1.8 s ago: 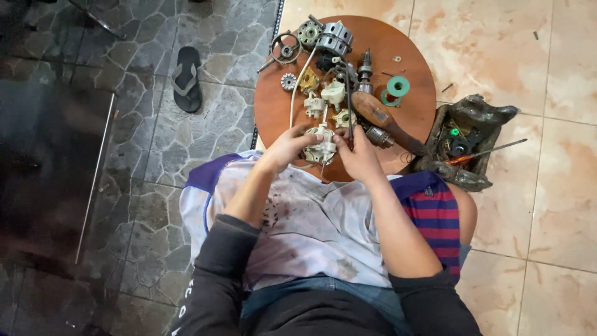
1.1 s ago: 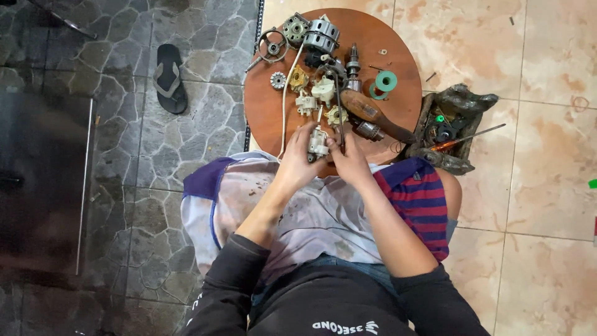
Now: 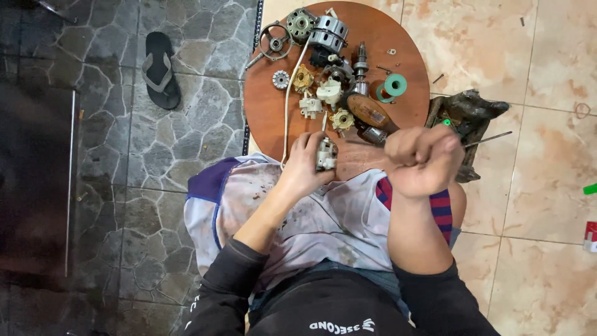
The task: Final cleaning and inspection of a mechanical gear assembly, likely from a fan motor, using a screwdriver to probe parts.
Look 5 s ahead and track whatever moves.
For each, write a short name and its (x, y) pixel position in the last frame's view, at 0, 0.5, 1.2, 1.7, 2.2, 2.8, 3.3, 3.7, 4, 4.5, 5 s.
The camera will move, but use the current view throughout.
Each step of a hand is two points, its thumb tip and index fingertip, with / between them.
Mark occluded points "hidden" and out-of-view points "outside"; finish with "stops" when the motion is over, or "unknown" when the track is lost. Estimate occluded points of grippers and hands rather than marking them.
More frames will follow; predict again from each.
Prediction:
brown-handled screwdriver: (396, 149) (377, 155) (374, 158) (373, 163) (370, 163) (367, 164) (360, 172) (362, 156) (366, 169) stops
left hand: (330, 173)/(326, 136) (331, 174)/(325, 135) (331, 174)/(325, 135) (331, 176)/(326, 136) (333, 175)/(328, 137) (334, 180)/(334, 140) (336, 179)/(330, 146) (342, 181)/(340, 146) (337, 183)/(337, 149) (337, 179)/(332, 146) (340, 181)/(337, 144)
right hand: (463, 140)/(427, 156) (434, 141)/(407, 166) (424, 141)/(402, 165) (421, 142)/(402, 170) (413, 149)/(387, 165) (363, 160)/(366, 170) (379, 151)/(358, 178) (392, 136)/(367, 144) (383, 167)/(365, 168) (396, 154)/(382, 169) (392, 175)/(392, 181)

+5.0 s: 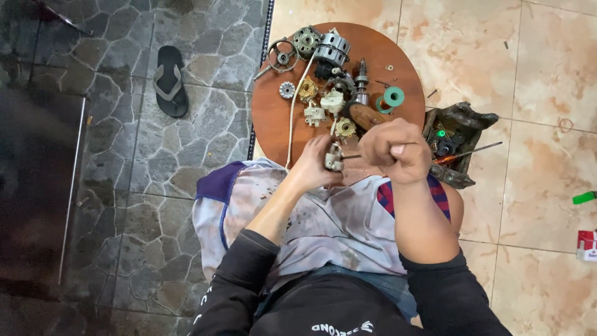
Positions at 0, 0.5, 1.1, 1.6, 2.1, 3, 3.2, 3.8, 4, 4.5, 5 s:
right hand: (394, 160)/(392, 168) (411, 129)/(399, 147) (363, 153)/(361, 170) (369, 152)/(348, 138) (382, 133)/(366, 140) (415, 129)/(383, 158) (435, 138)/(395, 152) (389, 136)/(385, 158) (407, 136)/(386, 163) (383, 155)/(378, 163) (380, 156)/(367, 158)

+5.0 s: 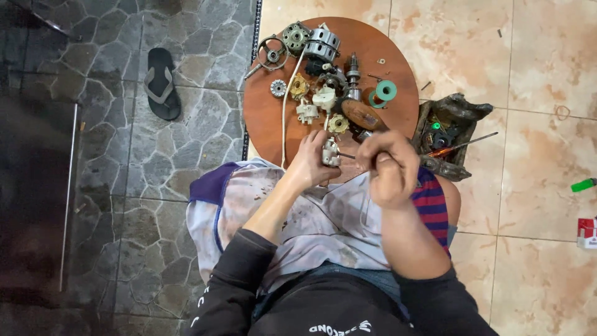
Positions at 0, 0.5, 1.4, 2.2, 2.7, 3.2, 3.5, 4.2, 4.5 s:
brown-handled screwdriver: (367, 161) (381, 148) (398, 151) (380, 147) (372, 152) (362, 152) (366, 151) (372, 156) (372, 149)
right hand: (374, 151)/(361, 154) (405, 131)/(407, 142) (426, 131)/(421, 147) (410, 117)/(398, 144) (389, 143)/(367, 150) (376, 134)/(362, 153) (395, 149)/(358, 136) (362, 125)/(370, 146) (397, 128)/(387, 145)

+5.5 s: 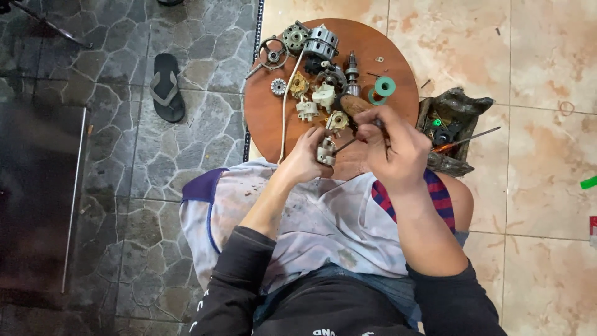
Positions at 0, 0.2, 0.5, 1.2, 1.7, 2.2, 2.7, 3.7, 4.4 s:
brown-handled screwdriver: (361, 136) (362, 147) (356, 142) (357, 143) (347, 152) (358, 153) (370, 151) (355, 149) (353, 148)
right hand: (357, 123)/(358, 115) (357, 130)/(366, 130) (336, 117)/(362, 136) (376, 131)/(347, 141) (336, 142)/(338, 162) (374, 147)/(357, 138) (367, 159)/(374, 148) (398, 125)/(376, 149) (368, 135)/(365, 149)

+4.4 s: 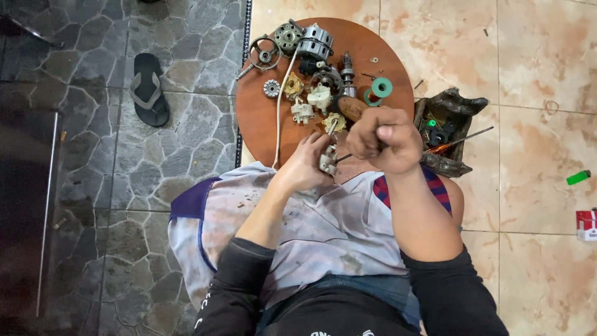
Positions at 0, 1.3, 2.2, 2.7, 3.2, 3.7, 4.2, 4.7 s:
white plastic fan gearbox: (328, 160) (309, 138) (329, 139) (326, 142) (323, 146) (310, 142) (319, 149) (321, 145)
brown-handled screwdriver: (364, 148) (371, 145) (403, 124) (377, 96) (367, 108) (335, 113) (319, 125) (317, 119)
left hand: (331, 184)/(334, 149) (324, 155)/(309, 127) (346, 142)/(331, 120) (338, 152)/(337, 124) (320, 167)/(323, 128) (307, 162)/(309, 126) (314, 167)/(318, 131) (322, 170)/(323, 123)
right hand: (381, 135)/(376, 149) (424, 140)/(409, 151) (437, 108)/(417, 115) (368, 129)/(364, 114) (350, 134)/(352, 129) (336, 145)/(343, 141) (330, 150)/(331, 142) (327, 153)/(327, 138)

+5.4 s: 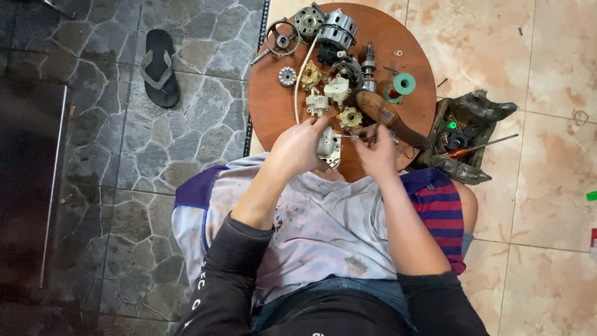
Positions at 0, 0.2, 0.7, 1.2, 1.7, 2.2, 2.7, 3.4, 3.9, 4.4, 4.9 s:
brown-handled screwdriver: (376, 133) (407, 114) (382, 125) (351, 148) (364, 151) (350, 156) (374, 137) (449, 144) (398, 145) (396, 146) (384, 142)
right hand: (352, 137)/(364, 135) (370, 137)/(387, 137) (349, 147)/(364, 159) (342, 146)/(350, 163) (345, 147)/(355, 166) (341, 148)/(355, 170) (350, 152)/(361, 159) (454, 142)/(482, 133) (411, 137)/(421, 131) (400, 141)/(421, 131) (370, 137)/(377, 122)

